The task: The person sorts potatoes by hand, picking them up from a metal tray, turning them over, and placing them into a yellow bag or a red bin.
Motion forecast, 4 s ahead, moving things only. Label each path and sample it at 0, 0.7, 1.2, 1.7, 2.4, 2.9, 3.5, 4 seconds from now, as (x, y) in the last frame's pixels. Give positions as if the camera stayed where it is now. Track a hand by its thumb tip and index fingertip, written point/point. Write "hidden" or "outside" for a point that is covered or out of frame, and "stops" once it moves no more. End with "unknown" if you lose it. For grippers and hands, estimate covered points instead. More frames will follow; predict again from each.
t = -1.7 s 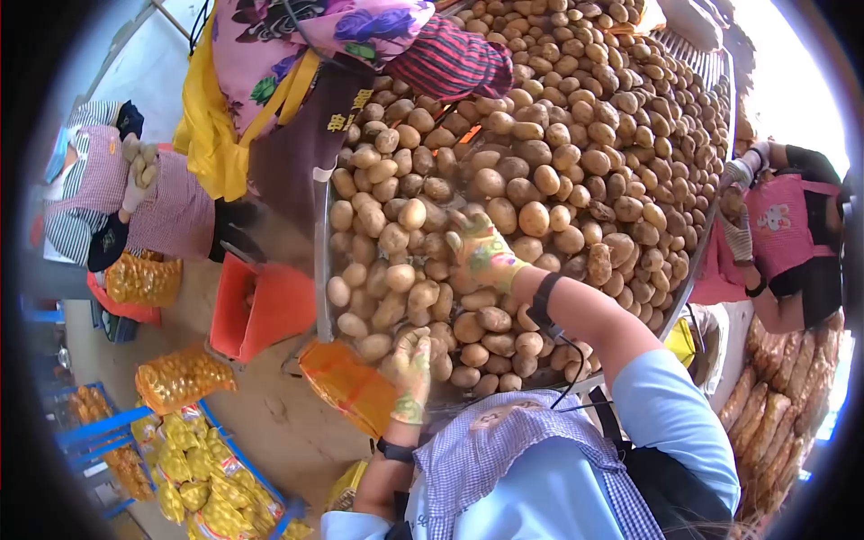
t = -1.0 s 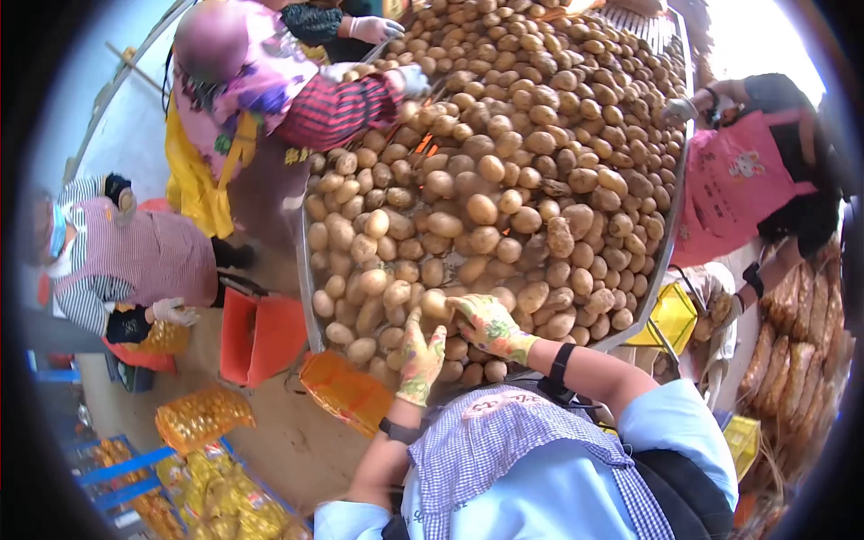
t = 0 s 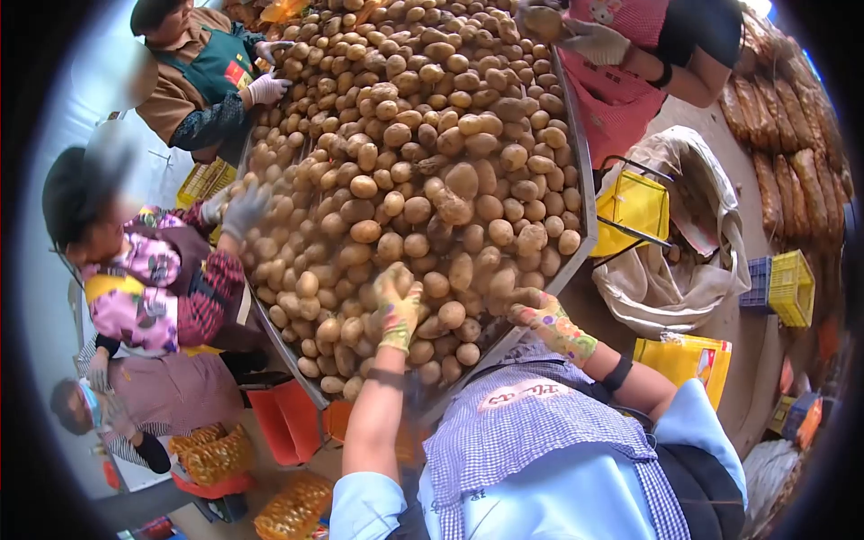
small brown potato: (521, 300) (671, 280) hidden hidden hidden hidden hidden hidden
long large potato: hidden hidden hidden hidden (341, 327) (434, 338) (499, 318) (574, 275)
left hand: (416, 286)/(397, 263) (520, 334)/(513, 307) (438, 352)/(432, 338) (363, 368)/(365, 360) (341, 338)/(326, 295) (388, 310)/(419, 316) (468, 277)/(490, 279) (482, 293)/(492, 285)
right hand: (515, 312)/(507, 300) (672, 270)/(674, 274) (418, 307)/(413, 295) (323, 289)/(314, 264) (358, 313)/(347, 323) (431, 357)/(422, 327) (510, 289)/(476, 314) (595, 257)/(568, 258)

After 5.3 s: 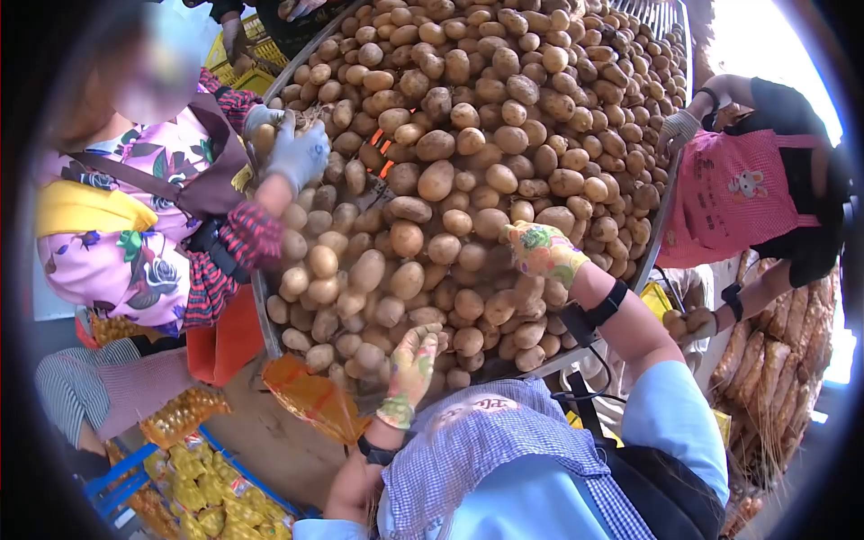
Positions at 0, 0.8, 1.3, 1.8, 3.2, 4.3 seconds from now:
dark round potato: hidden (483, 392) (484, 408) (517, 404) (520, 336) hidden
left hand: (433, 335)/(438, 327) (510, 398)/(482, 364) (477, 397)/(475, 388) (417, 385)/(436, 410) (521, 355)/(544, 345) (366, 382)/(368, 375)
right hand: (520, 258)/(511, 246) (474, 415)/(483, 337) (481, 427)/(462, 398) (505, 441)/(492, 386) (527, 352)/(519, 333) (368, 299)/(348, 268)

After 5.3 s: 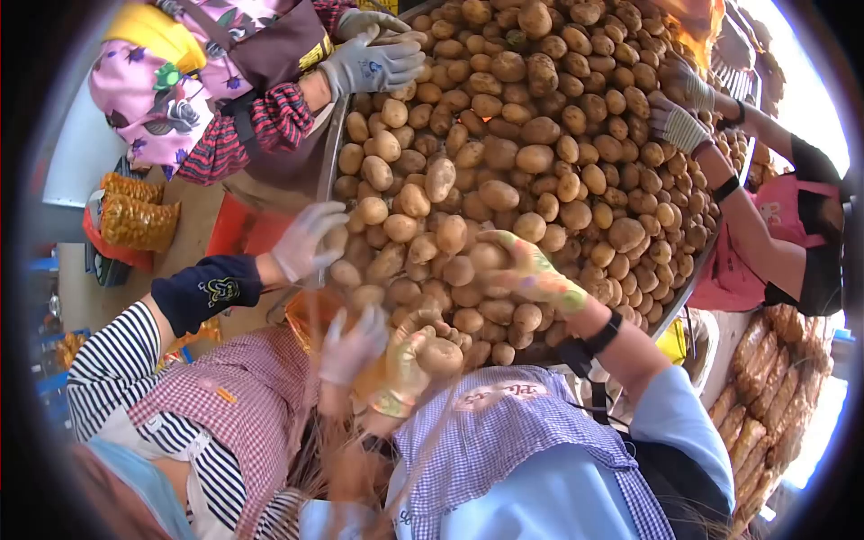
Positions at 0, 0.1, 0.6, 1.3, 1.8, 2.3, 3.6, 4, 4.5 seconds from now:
oblong brown potato: (439, 356) (447, 360) (528, 371) (593, 386) (623, 389) (626, 421) hidden hidden hidden
large tan potato: (489, 258) (509, 286) (620, 384) (656, 396) hidden hidden hidden hidden hidden
left hand: (429, 326)/(439, 318) (442, 329)/(452, 315) (539, 330)/(545, 329) (604, 339)/(614, 355) (629, 362)/(636, 364) (621, 372)/(633, 392) (341, 266)/(354, 248) (401, 249)/(411, 240) (393, 338)/(382, 331)
right hand: (494, 273)/(479, 239) (528, 279)/(494, 264) (641, 380)/(624, 366) (673, 392)/(667, 386) (651, 396)/(649, 374) (645, 434)/(627, 404) (438, 324)/(435, 276) (459, 343)/(454, 304) (446, 330)/(431, 305)

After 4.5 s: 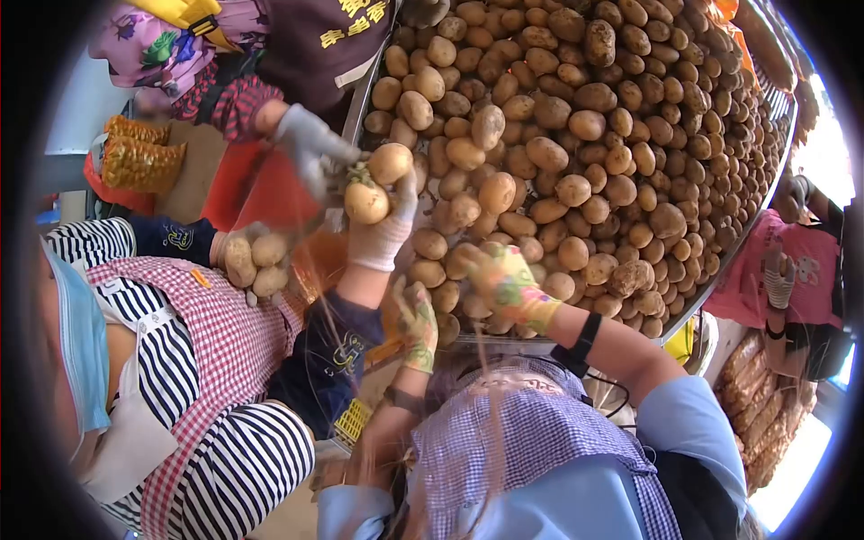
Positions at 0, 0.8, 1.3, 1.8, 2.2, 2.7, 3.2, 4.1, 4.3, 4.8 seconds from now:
small pale oval potato: hidden (466, 326) (440, 341) (441, 358) (449, 376) (373, 355) hidden hidden hidden hidden
plump brown potato: hidden hidden (507, 231) (464, 276) (452, 327) hidden hidden hidden hidden hidden
round golden potato: hidden hidden hidden hidden hidden (502, 166) (509, 286) (518, 345) (508, 357) (526, 346)
left hand: (415, 288)/(401, 280) (430, 297)/(410, 273) (424, 310)/(437, 309) (443, 308)/(449, 284) (453, 331)/(444, 299) (352, 315)/(352, 306) (536, 312)/(500, 241) (438, 343)/(425, 315) (517, 389)/(493, 343) (519, 361)/(516, 330)
right hand: (477, 284)/(464, 254) (521, 302)/(502, 299) (494, 269)/(488, 248) (492, 294)/(464, 247) (469, 324)/(459, 300) (507, 197)/(495, 148) (548, 288)/(496, 247) (540, 315)/(494, 323) (528, 317)/(488, 330) (541, 313)/(496, 315)

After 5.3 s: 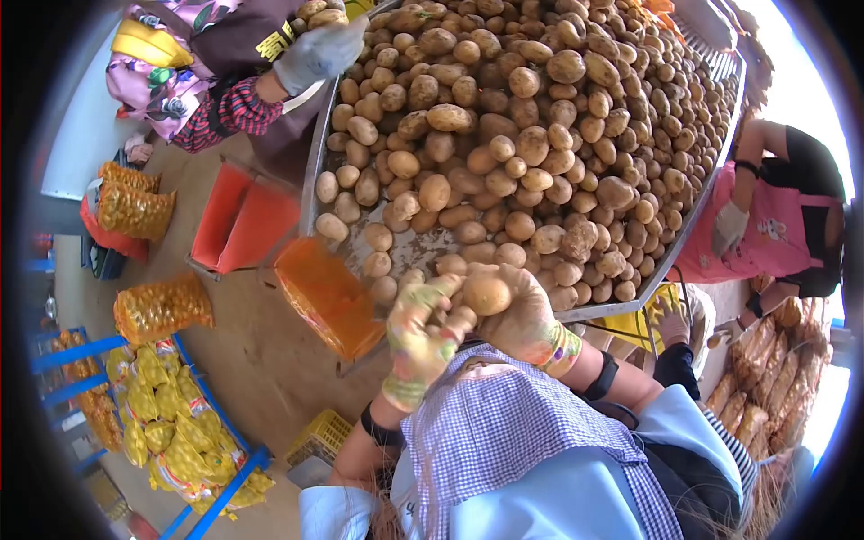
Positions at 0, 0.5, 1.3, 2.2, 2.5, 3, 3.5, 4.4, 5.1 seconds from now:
round golden potato: (486, 293) (497, 294) (516, 283) (538, 317) (537, 322) (464, 335) (509, 341) (629, 346) hidden
pale oval potato: hidden hidden hidden (506, 295) (437, 297) (400, 312) (496, 296) (643, 314) (680, 310)
left hand: (458, 307)/(459, 286) (493, 318)/(488, 299) (485, 304)/(476, 272) (509, 287)/(514, 266) (416, 266)/(468, 269) (368, 293)/(407, 288) (456, 301)/(467, 270) (626, 306)/(626, 309) (615, 292)/(614, 290)
right hand: (506, 264)/(469, 264) (517, 268)/(487, 267) (543, 258)/(502, 254) (522, 321)/(507, 283) (547, 282)/(520, 284) (452, 306)/(430, 294) (530, 296)/(476, 302) (658, 321)/(637, 302) (696, 318)/(691, 308)

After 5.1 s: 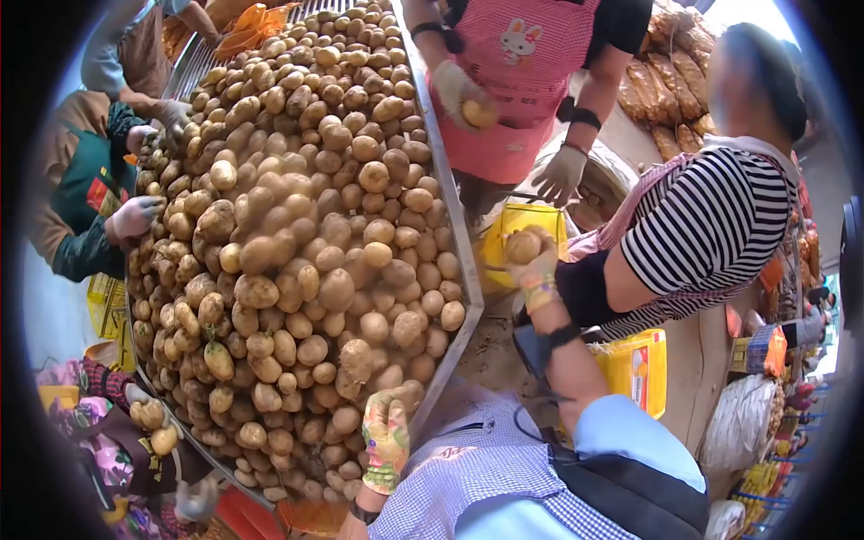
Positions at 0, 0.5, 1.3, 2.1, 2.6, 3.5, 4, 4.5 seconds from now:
large light potato: hidden hidden (253, 412) (309, 473) (308, 472) (324, 517) (379, 530) outside
large oval tan potato: hidden hidden hidden hidden (207, 372) (297, 484) (338, 505) (361, 519)
left hand: (399, 403)/(403, 392) (348, 446)/(346, 434) (290, 479)/(286, 465) (287, 462)/(292, 451) (279, 458)/(288, 443) (295, 498)/(291, 475) (358, 516)/(349, 494) (364, 534)/(361, 503)
right hand: (546, 229)/(530, 229) (410, 280)/(406, 266) (257, 409)/(251, 398) (295, 363)/(268, 339) (219, 361)/(191, 362) (309, 494)/(288, 461) (339, 510)/(330, 492) (357, 506)/(361, 498)

